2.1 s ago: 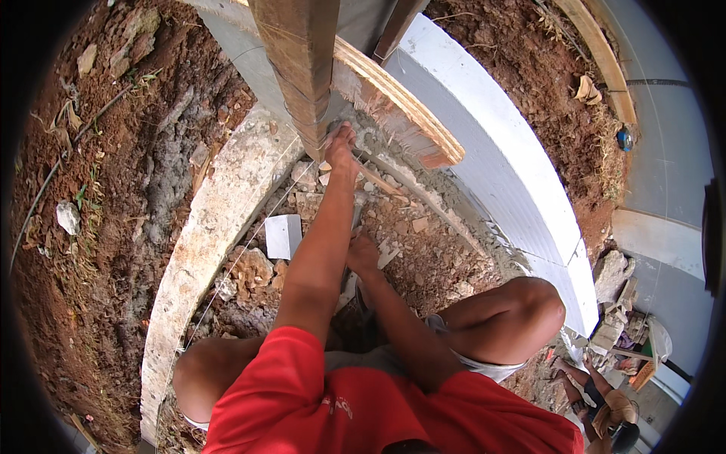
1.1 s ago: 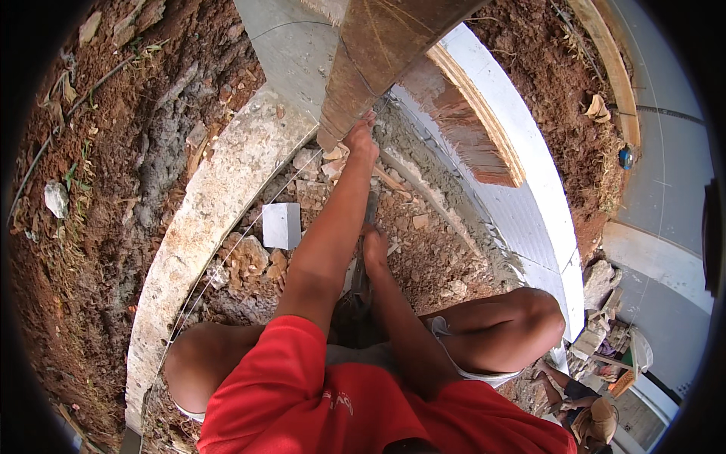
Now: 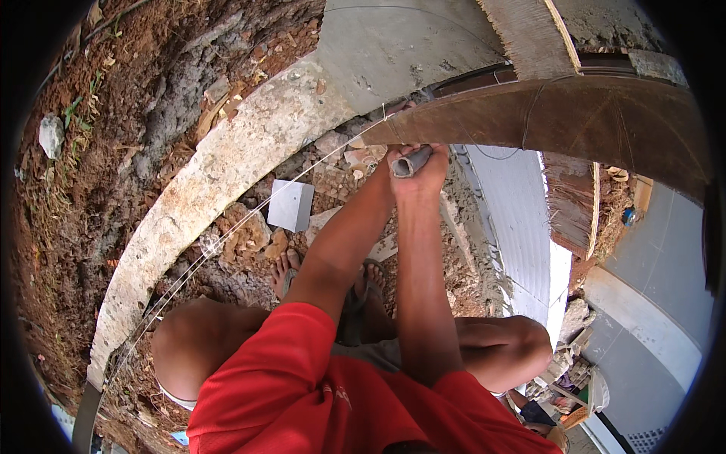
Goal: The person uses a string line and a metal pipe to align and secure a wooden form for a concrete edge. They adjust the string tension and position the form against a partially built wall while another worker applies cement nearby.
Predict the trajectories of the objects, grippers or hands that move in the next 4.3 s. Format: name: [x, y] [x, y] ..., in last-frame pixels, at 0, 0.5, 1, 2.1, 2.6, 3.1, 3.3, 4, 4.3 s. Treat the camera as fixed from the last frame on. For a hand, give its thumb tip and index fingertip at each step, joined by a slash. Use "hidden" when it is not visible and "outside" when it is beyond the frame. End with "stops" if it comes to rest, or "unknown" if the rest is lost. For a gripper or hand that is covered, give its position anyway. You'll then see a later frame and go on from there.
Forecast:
hammer with metal pipe handle: [417, 157] [418, 165] [420, 164] [420, 174] [424, 174] [428, 172] [426, 175] [424, 168] [430, 175]
left hand: [414, 113]/[418, 105] [398, 111]/[411, 105] unknown

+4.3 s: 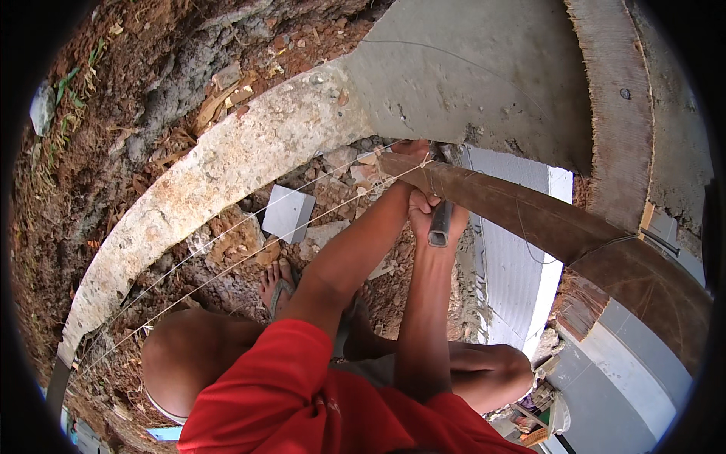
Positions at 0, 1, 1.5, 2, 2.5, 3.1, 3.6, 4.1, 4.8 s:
hammer with metal pipe handle: [441, 213] [431, 224] [439, 207] [439, 205] [427, 201] [426, 198] [423, 191] [428, 204] [391, 238]
left hand: [432, 139]/[427, 135] [425, 135]/[422, 134] [427, 140]/[422, 130] [432, 140]/[430, 131] [430, 139]/[430, 131] [428, 134]/[431, 126] [431, 130]/[433, 122] [428, 131]/[431, 123] [400, 143]/[396, 136]
right hand: [463, 179]/[451, 174] [449, 192]/[433, 192] [461, 176]/[444, 173] [461, 176]/[450, 172] [452, 172]/[438, 168] [454, 170]/[438, 164] [450, 165]/[438, 159] [451, 172]/[439, 172] [386, 228]/[388, 233]

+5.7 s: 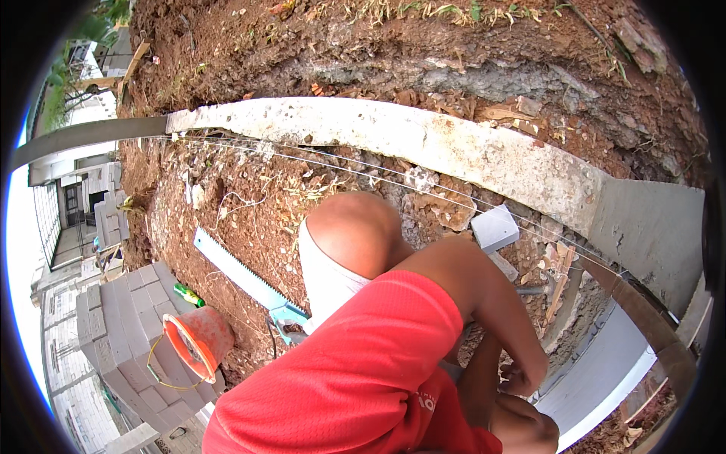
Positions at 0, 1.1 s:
left hand: [494, 382]/[499, 379] [277, 439]/[283, 442]
right hand: [504, 286]/[505, 290] [583, 417]/[582, 436]

